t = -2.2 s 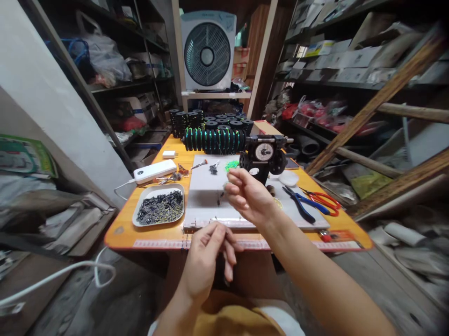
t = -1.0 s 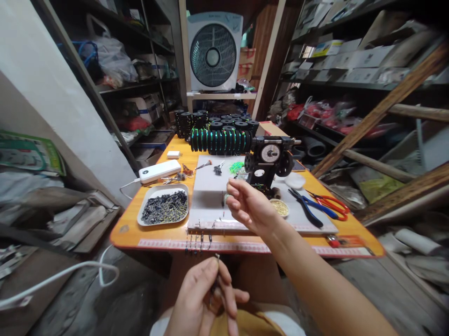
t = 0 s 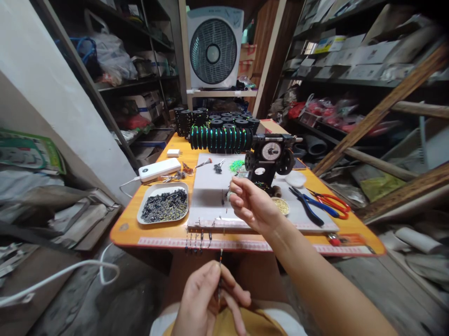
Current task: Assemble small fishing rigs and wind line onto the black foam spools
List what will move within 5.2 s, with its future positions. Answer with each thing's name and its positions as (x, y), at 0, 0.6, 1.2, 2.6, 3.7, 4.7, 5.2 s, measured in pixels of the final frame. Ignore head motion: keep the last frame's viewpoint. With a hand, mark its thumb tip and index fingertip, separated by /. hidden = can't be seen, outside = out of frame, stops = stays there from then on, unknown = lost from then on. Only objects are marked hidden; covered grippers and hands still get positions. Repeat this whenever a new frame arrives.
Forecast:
fishing line rig with black swivel: (220, 271) (227, 230) (228, 229) (224, 238) hidden hidden hidden
fishing line rig with black swivel: hidden hidden hidden hidden (236, 209) (235, 273) (235, 273)
left hand: (221, 260)/(232, 287) (229, 208)/(231, 205) (233, 205)/(234, 217) (223, 234)/(221, 246) (239, 215)/(246, 219) (231, 261)/(251, 288) (234, 263)/(251, 286)
right hand: (232, 177)/(240, 193) (230, 177)/(231, 194) (232, 178)/(238, 193) (231, 177)/(236, 192) (238, 183)/(239, 204) (240, 188)/(245, 206) (239, 189)/(240, 208)

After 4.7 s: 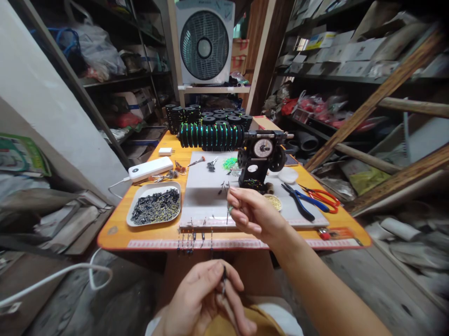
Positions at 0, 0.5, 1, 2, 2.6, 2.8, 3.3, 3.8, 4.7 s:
fishing line rig with black swivel: (224, 274) (225, 274) (222, 211) (221, 254) (218, 265) (216, 272) (215, 275) (212, 277) (209, 271)
left hand: (222, 261)/(241, 289) (225, 264)/(241, 287) (224, 207)/(232, 217) (221, 251)/(229, 273) (218, 268)/(233, 267) (217, 277)/(230, 280) (209, 290)/(216, 304) (210, 293)/(220, 297) (206, 294)/(222, 306)
right hand: (230, 187)/(235, 205) (229, 188)/(231, 207) (224, 193)/(211, 203) (227, 184)/(238, 201) (218, 228)/(211, 238) (217, 257)/(216, 261) (215, 260)/(214, 267) (215, 259)/(211, 265) (212, 247)/(212, 258)

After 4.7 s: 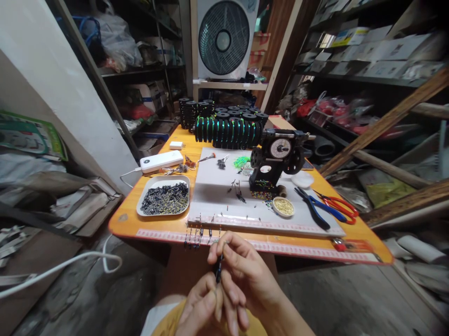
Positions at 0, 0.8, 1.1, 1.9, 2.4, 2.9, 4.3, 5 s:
fishing line rig with black swivel: (219, 269) (221, 266) (224, 244) (236, 240) (237, 249) (235, 248) (227, 263) (222, 246)
left hand: (215, 291)/(230, 306) (215, 276)/(221, 295) (223, 208)/(232, 201) (235, 227)/(246, 244) (236, 239)/(248, 255) (236, 245)/(245, 260) (227, 251)/(244, 260) (226, 259)/(210, 233)
right hand: (223, 244)/(222, 256) (227, 240)/(225, 250) (233, 245)/(229, 250) (241, 170)/(250, 187) (242, 170)/(248, 187) (243, 169)/(249, 187) (244, 172)/(246, 186) (238, 156)/(232, 156)

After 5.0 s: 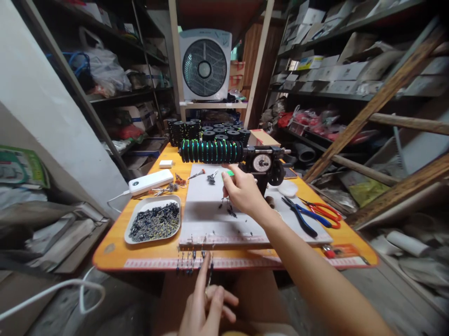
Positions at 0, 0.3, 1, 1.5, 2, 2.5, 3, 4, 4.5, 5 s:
fishing line rig with black swivel: (231, 209) (230, 211) (230, 255) (229, 297) (232, 298) (231, 232) (229, 247) (229, 274) (227, 278) (222, 264)
left hand: (219, 284)/(203, 255) (207, 265)/(212, 250) (230, 255)/(240, 283) (226, 274)/(242, 303) (229, 275)/(246, 304) (229, 230)/(240, 233) (230, 241)/(241, 261) (228, 267)/(243, 287) (225, 274)/(238, 305) (223, 256)/(241, 257)
right hand: (222, 175)/(218, 175) (226, 181)/(223, 198) (232, 203)/(239, 224) (233, 205)/(240, 225) (234, 205)/(241, 225) (231, 207)/(216, 214) (232, 198)/(244, 218) (235, 197)/(246, 218) (236, 197)/(246, 218) (239, 194)/(248, 217)

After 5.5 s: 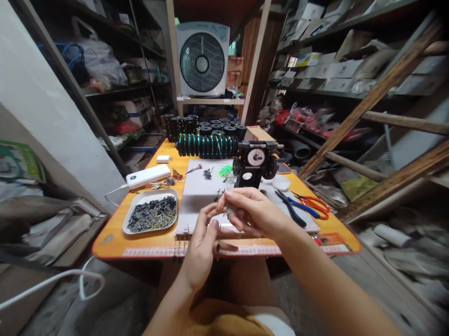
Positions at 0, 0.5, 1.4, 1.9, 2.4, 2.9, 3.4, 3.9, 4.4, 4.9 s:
fishing line rig with black swivel: (217, 250) (223, 244) (219, 259) (213, 252) (214, 251) (216, 246) (214, 249) (214, 253) hidden hidden
fishing line rig with black swivel: hidden hidden hidden hidden hidden hidden hidden (225, 198) (222, 209) (225, 248)
left hand: (219, 218)/(218, 202) (227, 218)/(237, 233) (219, 239)/(230, 229) (214, 250)/(222, 254) (215, 246)/(214, 255) (215, 243)/(221, 252) (215, 245)/(218, 254) (217, 253)/(216, 237) (217, 224)/(216, 208) (224, 244)/(237, 268)
right hand: (226, 193)/(220, 211) (228, 186)/(236, 204) (229, 190)/(228, 209) (214, 249)/(210, 249) (216, 244)/(216, 246) (218, 244)/(217, 245) (217, 246)/(215, 248) (222, 171)/(219, 166) (228, 181)/(225, 199) (228, 194)/(233, 213)

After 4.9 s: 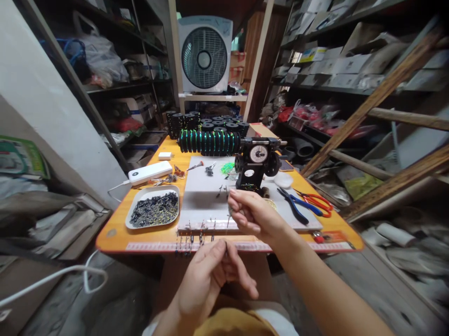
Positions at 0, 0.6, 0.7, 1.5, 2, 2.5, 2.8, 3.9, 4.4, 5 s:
fishing line rig with black swivel: (227, 243) (225, 261) (226, 260) (232, 217) (227, 234) (224, 245) (225, 247) (225, 234) (226, 243) (229, 238)
left hand: (226, 239)/(239, 263) (224, 253)/(247, 274) (226, 252)/(249, 262) (233, 212)/(237, 230) (227, 228)/(235, 243) (224, 241)/(233, 259) (227, 244)/(235, 262) (229, 225)/(228, 210) (233, 207)/(241, 214) (230, 230)/(238, 244)
right hand: (230, 189)/(235, 209) (231, 189)/(235, 208) (231, 189)/(234, 209) (235, 177)/(241, 198) (232, 180)/(242, 201) (231, 182)/(240, 203) (233, 182)/(241, 203) (231, 184)/(221, 201) (235, 182)/(235, 200) (232, 185)/(239, 203)

